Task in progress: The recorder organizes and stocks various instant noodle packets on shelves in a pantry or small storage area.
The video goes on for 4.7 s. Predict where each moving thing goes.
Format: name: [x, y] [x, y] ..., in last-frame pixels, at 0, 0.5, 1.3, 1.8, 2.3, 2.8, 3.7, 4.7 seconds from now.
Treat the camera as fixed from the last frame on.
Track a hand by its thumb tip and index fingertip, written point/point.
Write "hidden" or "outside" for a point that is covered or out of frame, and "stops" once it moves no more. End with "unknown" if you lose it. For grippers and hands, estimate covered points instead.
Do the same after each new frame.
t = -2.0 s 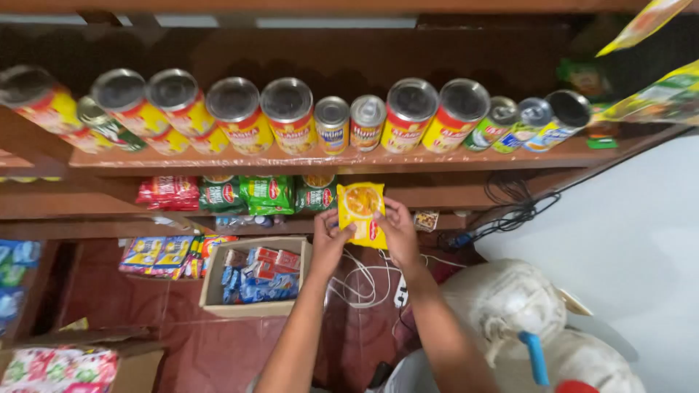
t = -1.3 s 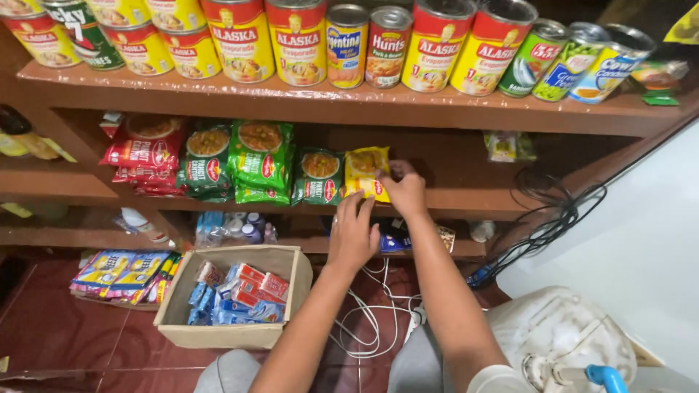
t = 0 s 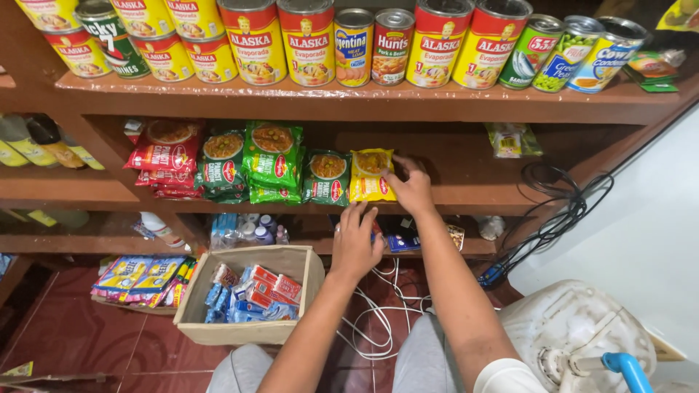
yellow noodle packet: [371, 175] [363, 156] stops
left hand: [378, 236]/[373, 208] [365, 231]/[358, 221] [320, 184]/[339, 167] [248, 54]/[299, 68] unknown
right hand: [385, 171]/[395, 157] [407, 164]/[406, 151] [346, 175]/[346, 145] outside/[359, 12] unknown

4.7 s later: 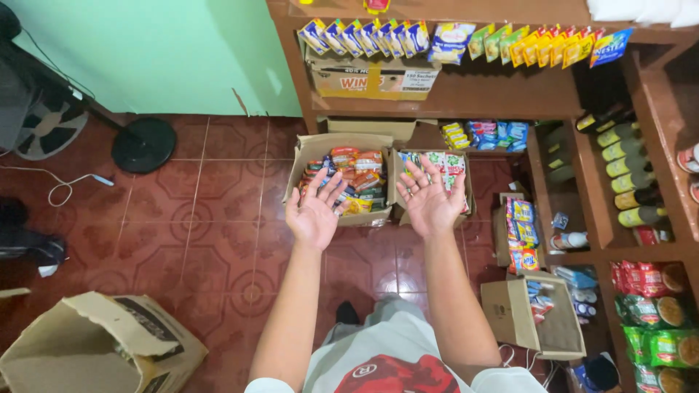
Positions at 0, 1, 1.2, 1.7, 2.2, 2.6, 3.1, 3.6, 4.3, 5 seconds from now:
left hand: [294, 188]/[325, 169] [312, 79]/[341, 78] [307, 63]/[335, 65] [303, 28]/[327, 43] [309, 52]/[330, 70] [336, 111]/[346, 123] [343, 190]/[351, 193] [349, 199]/[355, 195] [352, 193]/[356, 188] [355, 189]/[360, 185]
right hand: [465, 176]/[422, 159] [416, 88]/[384, 82] [405, 87]/[378, 78] [368, 82]/[361, 68] [362, 146]/[362, 125] [360, 178]/[363, 162] [339, 200]/[344, 201] [355, 206]/[349, 207] [357, 203]/[360, 200] [362, 200]/[361, 199]

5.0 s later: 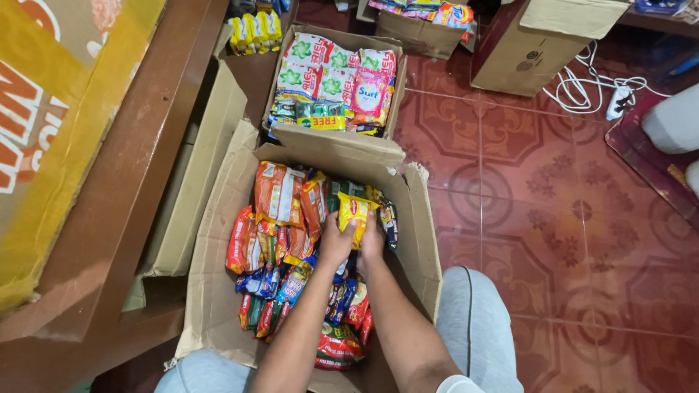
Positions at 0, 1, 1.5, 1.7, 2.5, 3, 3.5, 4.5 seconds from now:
yellow noodle packet: [355, 216] [366, 217] [367, 202] [360, 200] stops
green and red Xtra Big noodle packet: hidden [346, 205] [344, 193] [330, 191] [329, 211] [337, 217] [332, 207] hidden
left hand: [352, 221]/[341, 211] [354, 221]/[336, 211] [345, 206]/[343, 206] [337, 201]/[333, 202] [309, 192]/[311, 195] [319, 199]/[319, 196] [319, 195]/[319, 190] unknown
right hand: [373, 213]/[363, 214] [381, 233]/[368, 213] [367, 213]/[360, 217] [363, 205]/[361, 214] [350, 210]/[329, 199] [348, 201]/[338, 197] [364, 177]/[341, 175] unknown

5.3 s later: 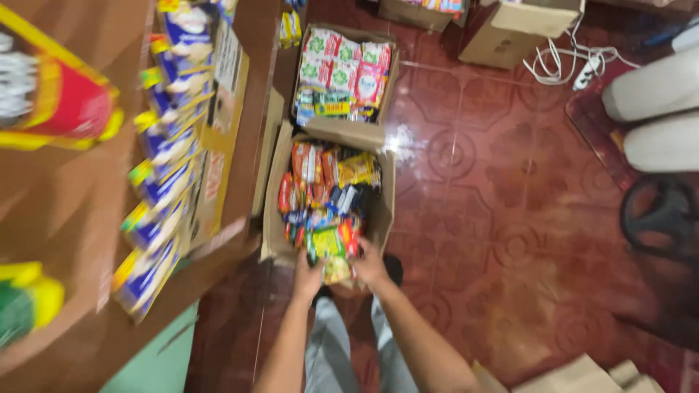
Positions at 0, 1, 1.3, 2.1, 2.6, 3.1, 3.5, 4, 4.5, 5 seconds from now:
yellow noodle packet: [356, 169] [356, 169] [356, 169] [356, 169] [349, 157] [304, 156] [298, 159] [310, 167] [312, 168] [311, 181]
green and red Xtra Big noodle packet: [332, 251] [312, 220] stops
left hand: [325, 256]/[313, 241] [329, 180]/[327, 176] [319, 182]/[325, 171] [336, 199]/[337, 189] [331, 184]/[326, 167] [303, 152]/[295, 150] [299, 154]/[287, 151] [312, 161]/[301, 156] [313, 157]/[305, 152] [295, 158]/[306, 155]
right hand: [346, 250]/[350, 232] [332, 188]/[335, 186] [356, 165]/[358, 159] [338, 189]/[339, 171] [353, 154]/[360, 154] [326, 178]/[326, 174] [336, 168]/[341, 165] [334, 168]/[336, 169] [332, 164]/[330, 167] [328, 152]/[320, 152]

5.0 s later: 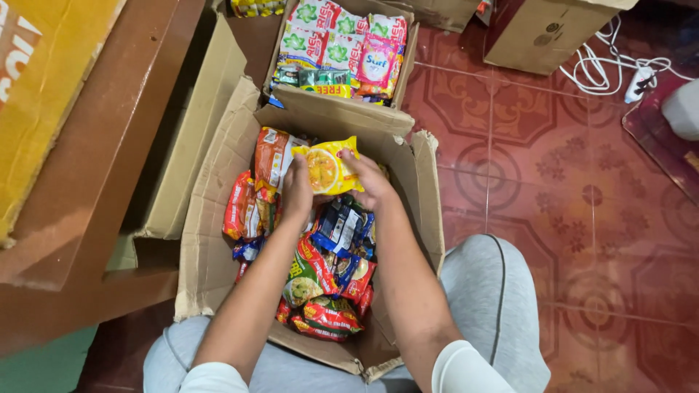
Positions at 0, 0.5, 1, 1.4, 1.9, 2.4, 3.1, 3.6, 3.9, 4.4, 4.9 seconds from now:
yellow noodle packet: [329, 167] [301, 160] [339, 189] [339, 189] [347, 197] [366, 243] stops
dark green pancit canton packet: [351, 162] [351, 162] [354, 163] [358, 157] [310, 150] [314, 145] [311, 142] [306, 146] [317, 145] [349, 157] [350, 169]
dark green pancit canton packet: [361, 163] [361, 163] [361, 163] [361, 163] [361, 163] [361, 163] [353, 165] [348, 159] [359, 141] [367, 142] hidden
left hand: [296, 154]/[313, 154] [282, 143]/[279, 148] [317, 159]/[304, 144] [348, 172]/[332, 158] [312, 145]/[310, 143] [314, 140]/[309, 135] [313, 139]/[310, 134] [300, 138]/[304, 136] [306, 137]/[309, 126] [340, 145]/[339, 139] [333, 152]/[323, 147]
right hand: [350, 148]/[336, 152] [353, 159]/[345, 161] [361, 183]/[366, 182] [390, 156]/[386, 150] [341, 178]/[352, 172] [342, 196]/[352, 179] [342, 184]/[341, 175] [364, 157]/[367, 152] [382, 150]/[374, 128] [360, 148]/[358, 135] [368, 148]/[358, 153]

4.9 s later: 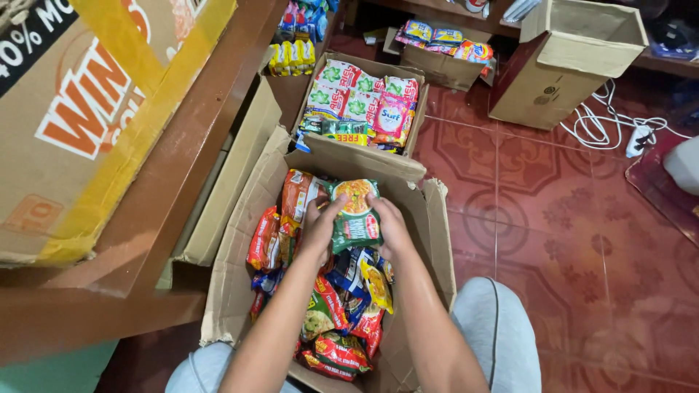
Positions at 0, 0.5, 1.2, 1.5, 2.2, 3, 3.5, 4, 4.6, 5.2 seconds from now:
dark green pancit canton packet: [355, 214] [349, 215] [385, 102] outside hidden hidden hidden outside outside outside
left hand: [341, 198]/[332, 195] [331, 199]/[345, 194] [331, 32]/[391, 50] unknown
right hand: [371, 196]/[362, 200] [372, 194]/[364, 182] [454, 46]/[435, 41] unknown

